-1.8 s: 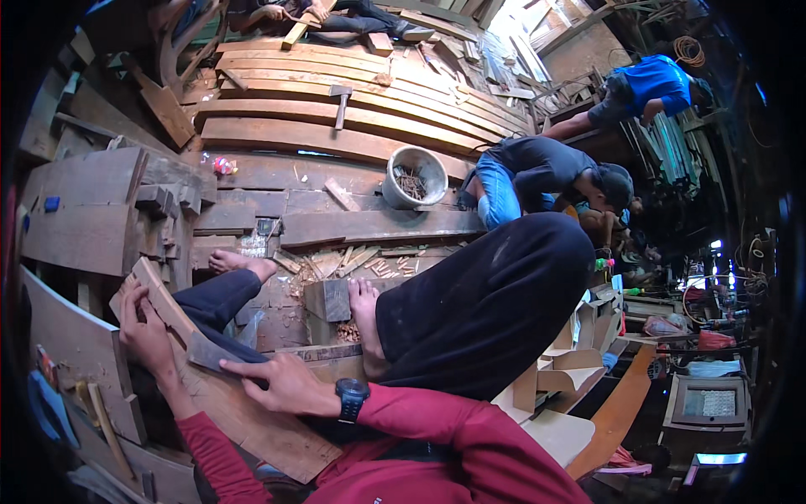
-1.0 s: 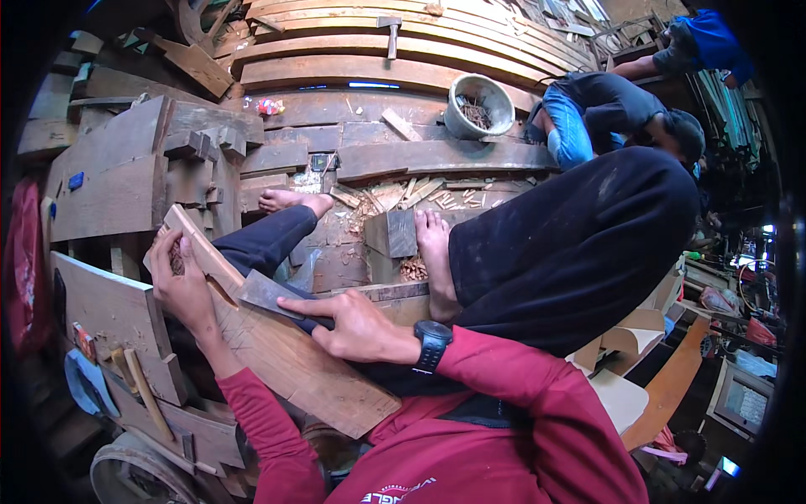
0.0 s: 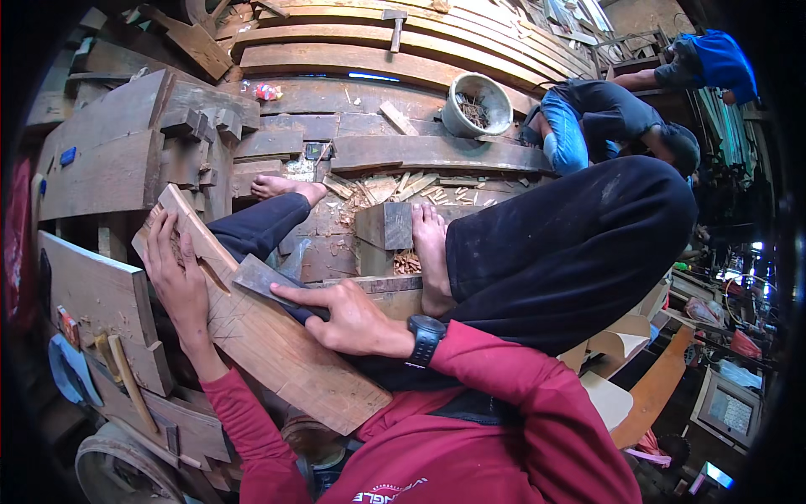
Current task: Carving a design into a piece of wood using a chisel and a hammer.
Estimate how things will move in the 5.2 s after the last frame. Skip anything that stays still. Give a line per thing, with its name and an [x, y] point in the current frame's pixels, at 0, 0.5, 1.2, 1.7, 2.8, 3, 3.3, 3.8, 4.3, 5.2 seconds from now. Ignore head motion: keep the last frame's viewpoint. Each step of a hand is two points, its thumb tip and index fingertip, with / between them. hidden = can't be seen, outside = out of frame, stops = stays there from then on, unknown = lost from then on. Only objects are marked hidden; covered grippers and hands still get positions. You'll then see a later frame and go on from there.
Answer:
wide flat chisel blade: [264, 282] [271, 284] [288, 296] [291, 309] [271, 292] [263, 283] [269, 288] [264, 279] [273, 290] [275, 293]
right hand: [320, 322]/[278, 286] [322, 322]/[284, 288] [341, 328]/[302, 297] [347, 347]/[304, 315] [320, 333]/[280, 296] [316, 325]/[279, 287] [317, 326]/[280, 291] [315, 322]/[277, 284] [320, 329]/[282, 292] [325, 330]/[284, 295]

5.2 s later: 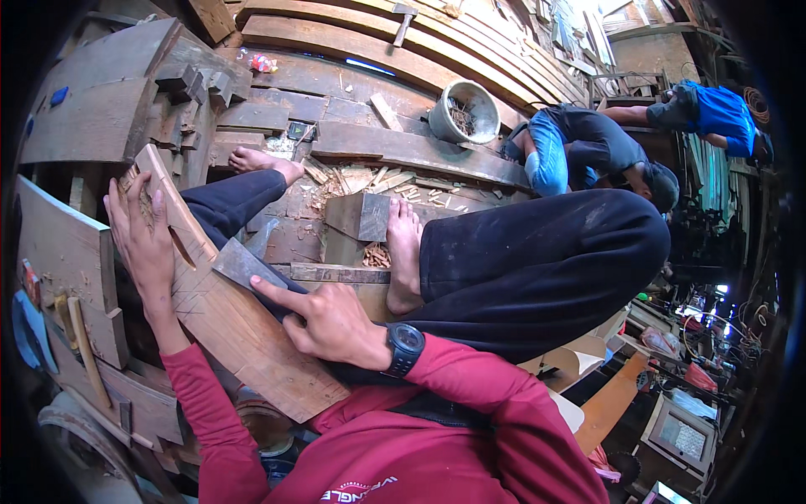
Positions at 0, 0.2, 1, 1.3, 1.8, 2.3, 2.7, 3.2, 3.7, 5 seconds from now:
wide flat chisel blade: [244, 270] [239, 265] [232, 258] [235, 260] [234, 254] [240, 263] [242, 264] [248, 266] [242, 264] [240, 262]
right hand: [291, 314]/[254, 272] [285, 312]/[250, 270] [277, 307]/[242, 262] [279, 307]/[244, 262] [280, 305]/[244, 258] [285, 313]/[251, 267] [287, 314]/[253, 269] [291, 316]/[257, 269] [286, 315]/[252, 268] [286, 310]/[250, 265]

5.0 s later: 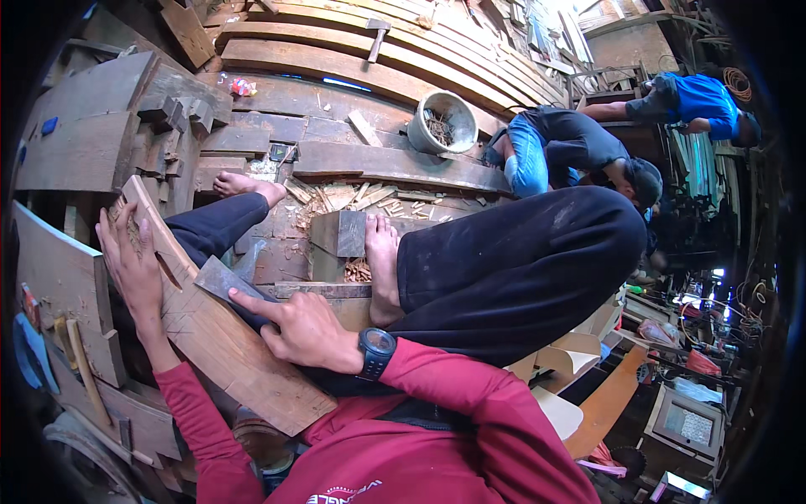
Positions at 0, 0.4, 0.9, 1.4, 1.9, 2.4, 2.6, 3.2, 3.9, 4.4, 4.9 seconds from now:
carved wooden plank: [219, 335] [220, 335] [220, 335] [220, 335] [224, 328] [216, 324] [212, 328] [211, 308] [211, 313] [207, 318] [213, 320]
wide flat chisel blade: [224, 283] [225, 283] [225, 283] [225, 285] [230, 277] [241, 289] [235, 288] [212, 260] [220, 268] [190, 232] [192, 223]
left hand: [142, 222]/[128, 201] [141, 222]/[127, 202] [141, 222]/[128, 202] [140, 223]/[126, 204] [145, 217]/[132, 197] [158, 225]/[142, 207] [155, 226]/[140, 209] [148, 222]/[139, 198] [154, 222]/[154, 197] [141, 219]/[145, 200] [150, 223]/[150, 205]
right hand: [269, 327]/[233, 285] [270, 327]/[233, 286] [270, 326]/[233, 285] [271, 326]/[233, 286] [275, 321]/[237, 280] [278, 328]/[246, 290] [273, 331]/[241, 293] [255, 309]/[221, 270] [252, 300]/[218, 263] [222, 276]/[196, 234] [217, 261]/[196, 219]

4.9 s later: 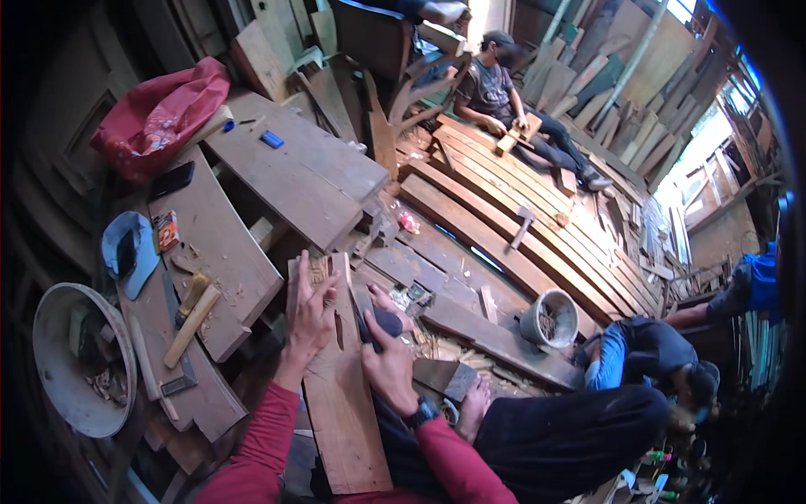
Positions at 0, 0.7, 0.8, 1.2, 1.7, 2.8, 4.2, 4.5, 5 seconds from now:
carved wooden plank: [338, 378] [328, 384] [327, 384] [324, 383] [325, 383] [323, 386] [344, 363] [335, 366] [332, 371]
wide flat chisel blade: [365, 309] [354, 294] [354, 304] [355, 295] [355, 304] [356, 305] [376, 303] [366, 303] [359, 304]
left hand: [338, 287]/[337, 274] [325, 287]/[322, 259] [325, 287]/[318, 254] [324, 284]/[311, 249] [324, 285]/[309, 250] [322, 285]/[308, 250] [343, 300]/[323, 265] [336, 296]/[314, 264] [326, 290]/[310, 267]
right hand: [368, 344]/[370, 308] [351, 335]/[357, 294] [352, 341]/[356, 300] [358, 334]/[361, 298] [355, 342]/[359, 306] [360, 343]/[361, 306] [377, 344]/[374, 308] [374, 342]/[369, 304] [366, 339]/[363, 303]

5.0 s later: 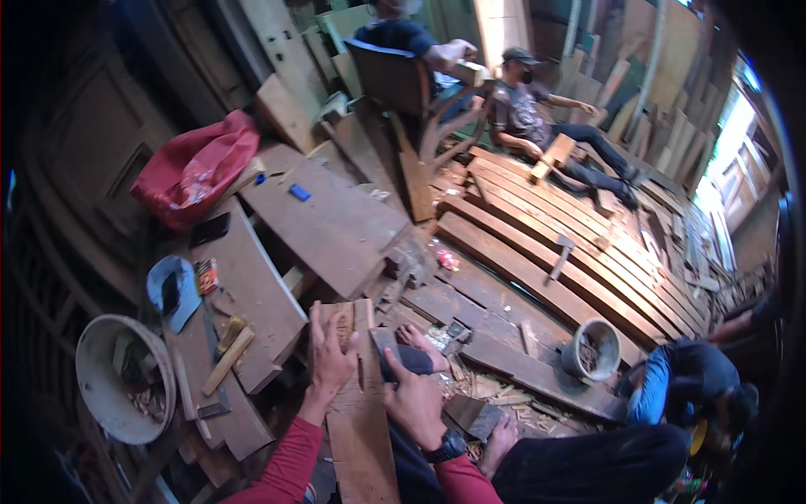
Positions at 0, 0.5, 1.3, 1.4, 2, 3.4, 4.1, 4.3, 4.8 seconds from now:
carved wooden plank: [358, 409] [334, 398] [312, 386] [303, 389] [322, 386] [354, 409] [333, 412] [331, 409] [351, 403]
wide flat chisel blade: [385, 349] [380, 335] [385, 316] [381, 315] [383, 326] hidden [382, 328] [379, 325] [399, 319]
left hand: [355, 335]/[340, 313] [294, 294]/[292, 281] [283, 299]/[284, 290] [277, 300]/[277, 288] [286, 304]/[287, 300] [316, 356]/[312, 353] [286, 360]/[304, 353] [289, 363]/[316, 358] [319, 356]/[335, 361]
right hand: [390, 382]/[389, 348] [381, 370]/[381, 334] [384, 354]/[378, 338] [381, 355]/[376, 343] [378, 359]/[377, 344] [405, 361]/[405, 345] [374, 361]/[387, 331] [370, 363]/[385, 333] [387, 350]/[402, 324]

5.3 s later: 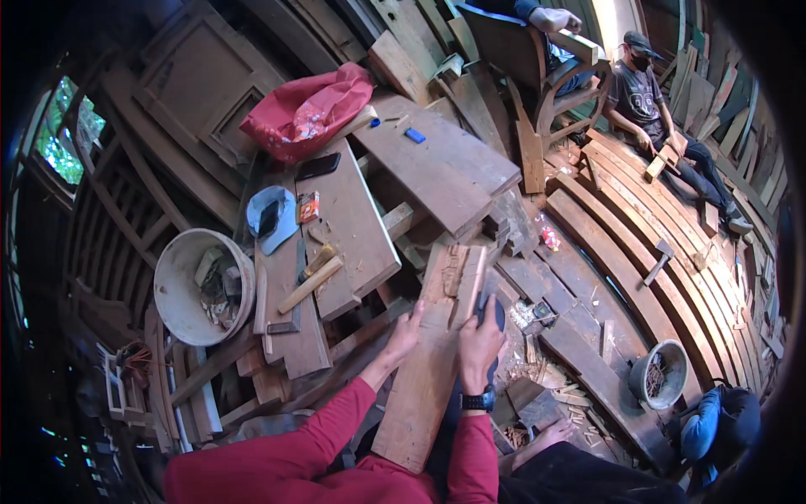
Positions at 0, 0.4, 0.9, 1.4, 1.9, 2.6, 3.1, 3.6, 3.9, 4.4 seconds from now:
carved wooden plank: [432, 359] [456, 358] [509, 322] [490, 330] [470, 351] [444, 364] [461, 361] [471, 343] [472, 339] [474, 335]
wide flat chisel blade: [487, 290] [517, 282] [561, 233] [541, 247] [517, 285] [487, 295] [509, 298] [523, 287] [526, 302] [458, 369]
left hand: [419, 301]/[428, 315] [444, 300]/[452, 305] [497, 253]/[505, 269] [475, 270]/[479, 297] [450, 298]/[458, 312] [427, 311]/[434, 313] [454, 302]/[460, 313] [468, 281]/[468, 297] [474, 279]/[469, 272] [485, 294]/[514, 286]
right hand: [475, 315]/[494, 293] [508, 312]/[527, 292] [542, 249]/[560, 239] [525, 267]/[539, 254] [503, 298]/[517, 284] [478, 314]/[490, 296] [500, 311]/[510, 299] [510, 299]/[520, 287] [514, 319]/[529, 302] [443, 411]/[462, 378]

